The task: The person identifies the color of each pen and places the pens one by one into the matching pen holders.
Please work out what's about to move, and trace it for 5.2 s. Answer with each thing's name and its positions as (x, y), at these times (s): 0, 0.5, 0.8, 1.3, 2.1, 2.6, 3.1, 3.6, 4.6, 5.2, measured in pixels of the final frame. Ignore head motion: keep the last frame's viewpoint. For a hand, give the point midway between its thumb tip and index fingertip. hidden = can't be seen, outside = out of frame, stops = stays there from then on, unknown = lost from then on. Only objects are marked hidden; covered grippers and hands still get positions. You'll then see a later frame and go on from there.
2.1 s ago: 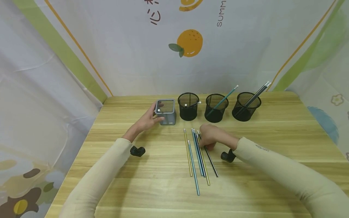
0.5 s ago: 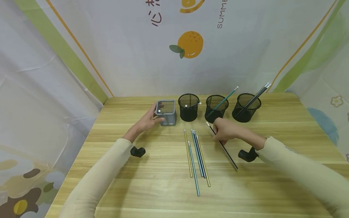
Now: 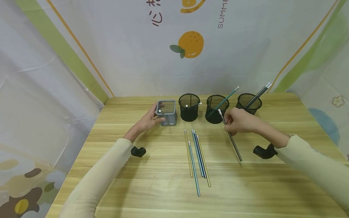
black pencil: (231, 136) (237, 121) (247, 108) (271, 90) (287, 80) (271, 91) (265, 99) (263, 100) stops
right hand: (225, 127) (234, 113) (247, 102) (274, 85) (291, 76) (276, 87) (269, 94) (267, 98) (259, 118) (245, 135)

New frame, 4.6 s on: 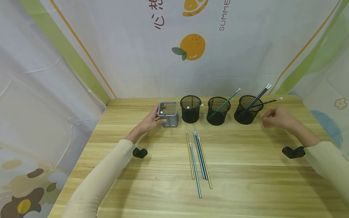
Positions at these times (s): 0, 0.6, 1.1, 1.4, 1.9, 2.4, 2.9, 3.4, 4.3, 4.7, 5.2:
yellow pencil: (205, 162) (205, 162) (205, 162) (205, 162) (205, 162) (205, 162) (205, 162) (205, 162) (209, 161) (215, 160) (222, 154)
right hand: (261, 120) (246, 136) (236, 136) (227, 138) (209, 143) (202, 147) (199, 147) (200, 148) (202, 148) (206, 147) (212, 140)

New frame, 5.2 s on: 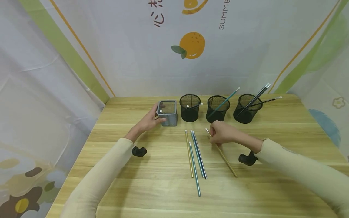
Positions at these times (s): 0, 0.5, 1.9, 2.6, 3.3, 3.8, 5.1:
yellow pencil: (221, 153) (222, 147) (187, 119) (171, 111) (166, 110) (166, 113) (162, 113)
right hand: (211, 139) (214, 134) (187, 118) (169, 111) (162, 109) (162, 113) (170, 122)

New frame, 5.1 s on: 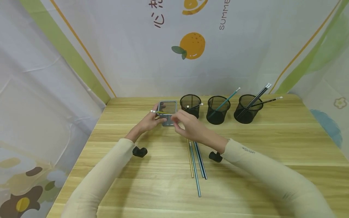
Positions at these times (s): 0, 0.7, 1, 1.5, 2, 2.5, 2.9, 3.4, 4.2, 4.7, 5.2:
dark blue pencil: (200, 155) (200, 155) (200, 155) (200, 155) (200, 155) (200, 155) (202, 154) (210, 152) (216, 146) (218, 138) (214, 126)
right hand: (170, 122) (190, 132) (196, 139) (198, 147) (198, 148) (200, 149) (199, 148) (204, 147) (210, 141) (214, 134) (211, 124)

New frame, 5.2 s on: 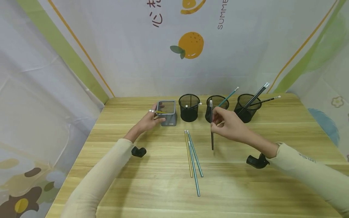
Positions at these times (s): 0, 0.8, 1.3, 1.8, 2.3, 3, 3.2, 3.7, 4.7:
dark blue pencil: (212, 125) (214, 107) (222, 85) (220, 83) (209, 91) (198, 101) (197, 104) stops
right hand: (210, 123) (212, 107) (220, 84) (219, 81) (209, 88) (198, 101) (197, 104) (195, 119) (190, 139)

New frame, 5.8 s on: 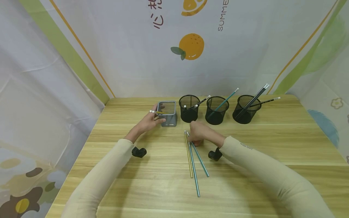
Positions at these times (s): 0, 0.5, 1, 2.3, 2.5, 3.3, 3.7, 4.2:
teal pencil: (197, 154) (198, 153) (200, 155) (210, 147) (212, 144) (221, 124) (226, 109) (235, 92)
right hand: (190, 140) (190, 140) (190, 140) (201, 132) (204, 128) (218, 110) (227, 96) (240, 80)

